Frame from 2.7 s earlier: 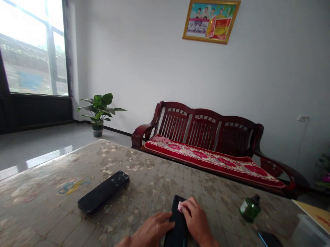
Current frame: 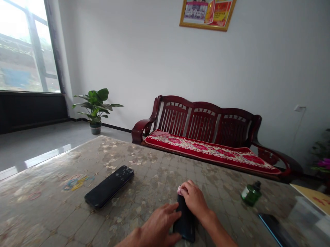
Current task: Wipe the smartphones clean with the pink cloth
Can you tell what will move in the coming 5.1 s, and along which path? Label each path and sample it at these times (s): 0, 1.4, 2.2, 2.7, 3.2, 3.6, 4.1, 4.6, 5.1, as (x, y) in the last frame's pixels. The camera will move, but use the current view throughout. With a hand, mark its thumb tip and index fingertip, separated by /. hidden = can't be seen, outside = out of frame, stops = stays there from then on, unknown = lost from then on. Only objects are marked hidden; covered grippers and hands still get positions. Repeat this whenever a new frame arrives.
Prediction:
small pink cloth: (180, 190) (187, 193) (187, 196) (187, 195) (185, 196) (183, 197) (180, 196) (186, 196) (188, 200)
left hand: (177, 240)/(183, 219) (177, 239)/(183, 218) (178, 239)/(184, 218) (178, 238)/(185, 218) (177, 239)/(184, 219) (179, 239)/(184, 222) (180, 239)/(182, 227) stops
right hand: (183, 190)/(180, 194) (189, 192)/(186, 195) (188, 196)/(187, 199) (189, 195)/(187, 198) (187, 195)/(185, 201) (185, 197)/(182, 202) (183, 196)/(181, 201) (188, 196)/(185, 201) (190, 199)/(187, 203)

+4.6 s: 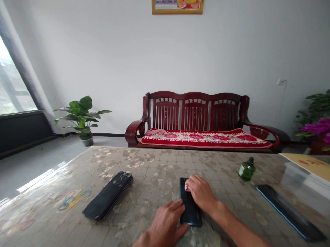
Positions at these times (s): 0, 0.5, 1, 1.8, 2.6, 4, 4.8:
dark smartphone: (190, 202) (190, 202) (190, 202) (190, 201) (189, 201) (185, 201) (182, 194)
small pink cloth: (187, 187) (189, 189) (190, 195) (183, 182) (183, 196) (186, 199) (191, 181)
left hand: (186, 226)/(187, 215) (186, 226)/(187, 214) (187, 225)/(188, 212) (186, 225)/(187, 211) (186, 226)/(187, 214) (173, 194)/(187, 182) (175, 216)/(178, 198)
right hand: (189, 186)/(187, 191) (191, 188)/(189, 192) (191, 192)/(190, 197) (184, 182)/(183, 187) (184, 193)/(182, 199) (188, 197)/(185, 202) (192, 180)/(189, 183)

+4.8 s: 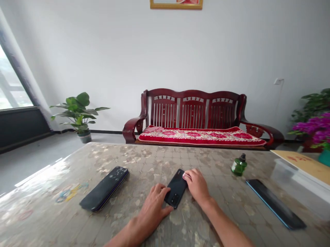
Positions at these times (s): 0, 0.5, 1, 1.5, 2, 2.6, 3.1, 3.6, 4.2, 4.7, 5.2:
small pink cloth: (185, 176) (181, 180) (179, 194) (174, 186) (171, 183) (169, 185) (172, 191) (176, 192) (175, 194) (170, 182) (168, 180)
left hand: (169, 208)/(172, 192) (175, 213)/(174, 201) (176, 213)/(176, 206) (176, 214)/(175, 206) (177, 213)/(175, 206) (177, 213)/(175, 206) (176, 213)/(174, 205) (176, 213)/(174, 205) (173, 210)/(173, 204) (174, 208)/(172, 205) (174, 206)/(172, 203)
right hand: (186, 175)/(184, 177) (182, 181)/(179, 185) (183, 191)/(179, 196) (178, 185)/(174, 190) (174, 180)/(171, 185) (173, 181)/(169, 187) (176, 188)/(172, 193) (179, 190)/(176, 195) (178, 190)/(175, 195) (172, 178)/(170, 183) (170, 177)/(168, 182)

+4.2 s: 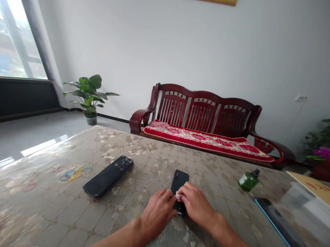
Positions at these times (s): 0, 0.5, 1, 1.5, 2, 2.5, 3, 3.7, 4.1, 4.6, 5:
dark smartphone: (179, 192) (178, 192) (178, 192) (177, 192) (179, 191) (181, 189) (179, 189) (178, 185) (177, 185) (176, 180) (175, 181)
small pink cloth: (179, 196) (174, 182) (173, 180) (181, 180) (177, 178) (188, 173) (183, 188) stops
left hand: (175, 213)/(176, 206) (176, 210)/(174, 207) (177, 209)/(174, 205) (174, 205)/(176, 191) (176, 211)/(176, 195) (176, 210)/(175, 196) (176, 209)/(174, 196) (170, 203)/(171, 180) (170, 204)/(168, 177) (173, 195)/(168, 180) (167, 184)/(168, 181)
right hand: (183, 193)/(179, 197) (177, 179)/(174, 184) (176, 178)/(173, 182) (182, 178)/(180, 182) (179, 176)/(176, 181) (188, 171)/(187, 176) (184, 185)/(182, 190) (183, 186)/(182, 192) (182, 187)/(181, 192) stops

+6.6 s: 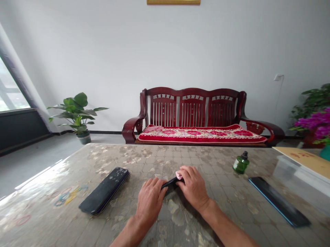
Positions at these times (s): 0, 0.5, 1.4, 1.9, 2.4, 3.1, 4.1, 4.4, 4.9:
dark smartphone: (171, 183) (170, 185) (173, 183) (176, 179) (174, 175) (171, 177) (169, 179) stops
small pink cloth: (179, 175) (179, 177) (187, 171) (192, 170) (190, 170) (185, 176) (184, 179) stops
left hand: (165, 187)/(167, 187) (166, 186)/(167, 187) (164, 186)/(165, 186) (182, 178)/(181, 178) (179, 173)/(180, 173) (169, 179)/(171, 177) (168, 181)/(173, 179) stops
right hand: (180, 178)/(178, 175) (181, 178)/(177, 178) (189, 171)/(186, 172) (193, 170)/(191, 172) (192, 170)/(189, 171) (190, 177)/(183, 175) (189, 180)/(182, 178) stops

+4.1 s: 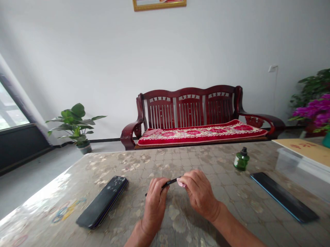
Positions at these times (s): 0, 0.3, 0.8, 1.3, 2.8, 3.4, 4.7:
small pink cloth: (181, 183) (182, 182) (181, 182) (181, 183) (177, 185) (175, 187) (177, 186)
right hand: (186, 183)/(179, 182) (186, 184)/(179, 182) (186, 184)/(179, 182) (185, 185)/(179, 183) (182, 188)/(175, 184) (180, 188)/(174, 186) (182, 185)/(176, 183)

